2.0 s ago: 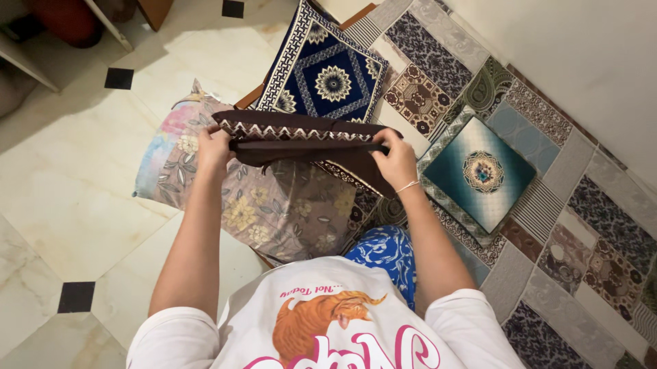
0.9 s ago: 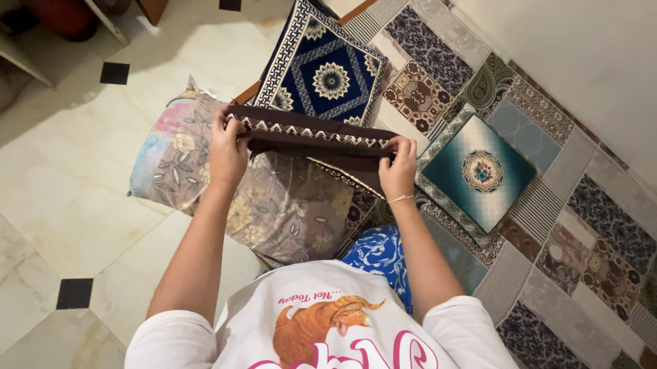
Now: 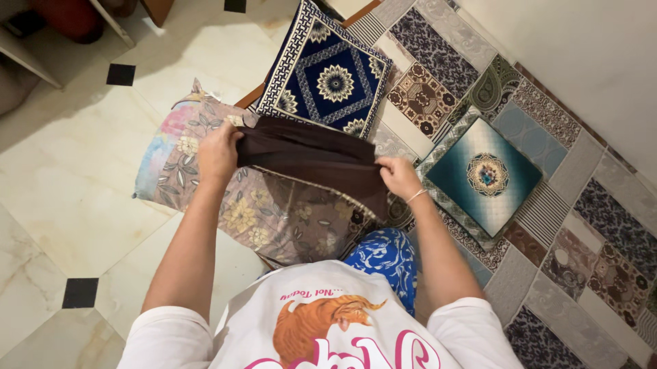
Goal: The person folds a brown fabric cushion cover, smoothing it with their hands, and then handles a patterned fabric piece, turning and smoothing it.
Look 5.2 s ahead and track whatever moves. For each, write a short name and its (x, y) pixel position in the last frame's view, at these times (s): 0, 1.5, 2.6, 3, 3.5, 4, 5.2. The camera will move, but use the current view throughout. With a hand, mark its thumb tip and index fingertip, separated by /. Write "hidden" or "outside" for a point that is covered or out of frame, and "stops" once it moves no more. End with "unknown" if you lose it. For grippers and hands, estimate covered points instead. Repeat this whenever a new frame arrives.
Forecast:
brown cushion cover with white patterned border: (311, 158) (308, 158) (319, 162) (316, 170) (302, 169) (306, 168) (310, 167)
left hand: (240, 133)/(234, 134) (258, 153)/(259, 154) (276, 173)/(265, 162) (273, 162)/(259, 162) (221, 128)/(210, 128) (353, 188)/(346, 146) (364, 201)/(350, 189)
right hand: (384, 168)/(377, 162) (294, 185)/(295, 179) (324, 126)/(328, 131) (313, 144)/(322, 151) (357, 200)/(352, 191) (355, 175)/(355, 170) (376, 182)/(376, 189)

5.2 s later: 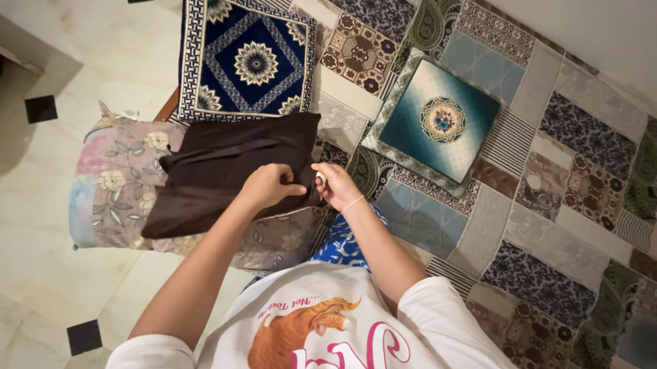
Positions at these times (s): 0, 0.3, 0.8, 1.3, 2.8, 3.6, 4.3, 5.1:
brown cushion cover with white patterned border: (238, 172) (241, 171) (232, 170) (229, 171) (217, 181) (206, 181) (181, 163) (199, 151)
left hand: (303, 192)/(287, 183) (287, 174)/(278, 172) (284, 160)/(276, 157) (277, 171)/(276, 164) (257, 173)/(250, 169) (218, 190)/(216, 175) (101, 150)/(100, 132) (127, 143)/(128, 123)
right hand: (316, 166)/(318, 173) (310, 167)/(311, 177) (295, 187)/(303, 181) (294, 172)/(294, 171) (262, 170)/(257, 156) (244, 189)/(253, 181) (269, 190)/(275, 159) (289, 143)/(295, 133)

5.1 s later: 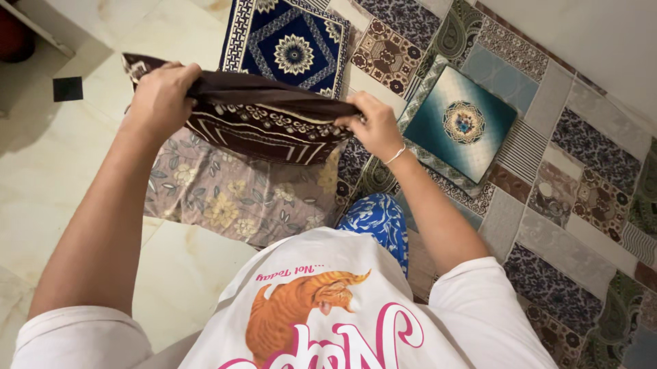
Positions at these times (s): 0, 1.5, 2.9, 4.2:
brown cushion cover with white patterned border: (257, 115) (258, 142) (261, 138) (256, 142)
left hand: (190, 100)/(195, 81) (198, 192)/(191, 192) (218, 205)/(202, 188) (260, 192)/(261, 188)
right hand: (342, 116)/(350, 107) (325, 157)/(325, 159) (329, 176)/(335, 166) (317, 177)/(316, 176)

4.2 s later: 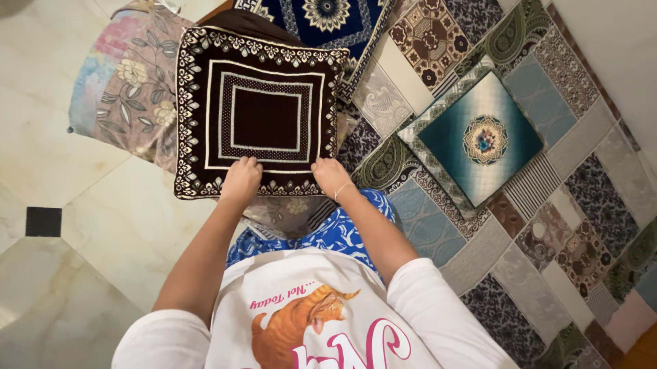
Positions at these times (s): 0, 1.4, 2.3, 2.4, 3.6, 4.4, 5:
brown cushion cover with white patterned border: (263, 118) (260, 111) (258, 114) (259, 110) (253, 101) (248, 108) (245, 114)
left hand: (254, 176)/(256, 171) (241, 155)/(240, 148) (197, 138)/(177, 132) (195, 135)/(181, 129) (167, 94)/(162, 96) (161, 52)/(161, 58) (166, 23)/(166, 38)
right hand: (319, 173)/(318, 171) (327, 159)/(329, 165) (308, 133)/(310, 131) (309, 125)/(310, 123) (280, 57)/(278, 57) (306, 71)/(326, 78) (320, 47)/(322, 62)

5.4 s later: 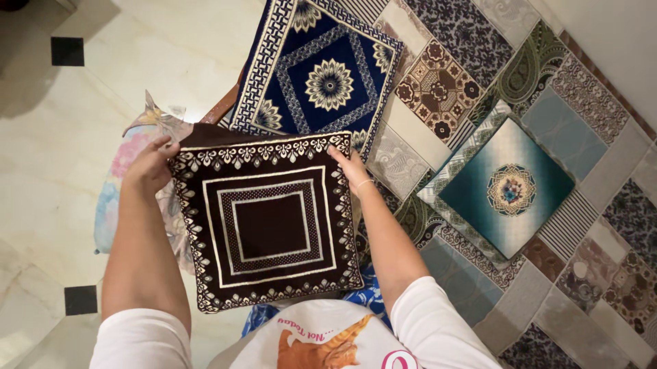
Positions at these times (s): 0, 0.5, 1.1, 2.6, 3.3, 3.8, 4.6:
brown cushion cover with white patterned border: (270, 223) (268, 237) (277, 259) (273, 264) (285, 231) (274, 225) (284, 225)
left hand: (175, 146)/(176, 139) (173, 153)/(173, 158) (224, 154)/(215, 147) (194, 225)/(191, 225) (272, 224)/(266, 197) (249, 212)/(229, 191) (281, 277)/(272, 251)
right hand: (332, 149)/(343, 151) (345, 162)/(337, 163) (368, 196)/(358, 190) (337, 200)/(346, 208) (276, 214)/(271, 189) (293, 201)/(301, 187) (312, 267)/(308, 236)

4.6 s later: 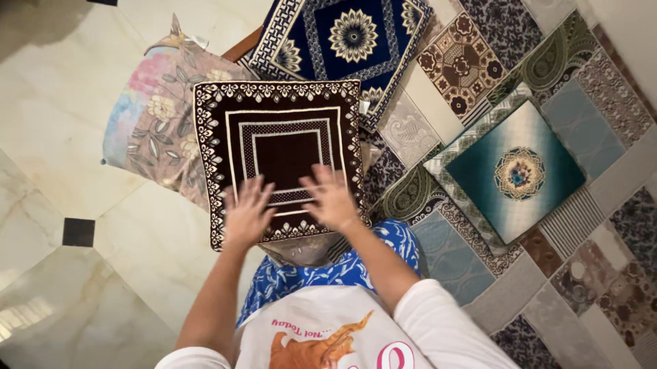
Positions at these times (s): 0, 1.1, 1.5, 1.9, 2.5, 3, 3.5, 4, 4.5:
brown cushion cover with white patterned border: (284, 159) (223, 136) (230, 134) (235, 143) (264, 163) (265, 158) (265, 161) stops
left hand: (274, 209)/(269, 183) (241, 182)/(221, 159) (224, 169)/(198, 148) (210, 177)/(183, 155) (195, 152)/(166, 140) (234, 133)/(207, 108) (235, 132)/(206, 108) (205, 190)/(179, 184) (260, 229)/(226, 202)
right hand: (306, 204)/(306, 174) (242, 173)/(239, 145) (281, 141)/(286, 119) (311, 133)/(328, 128) (321, 162)/(346, 136) (246, 154)/(234, 124) (261, 121)/(266, 95) (327, 159)/(339, 138) (325, 193)/(345, 165)

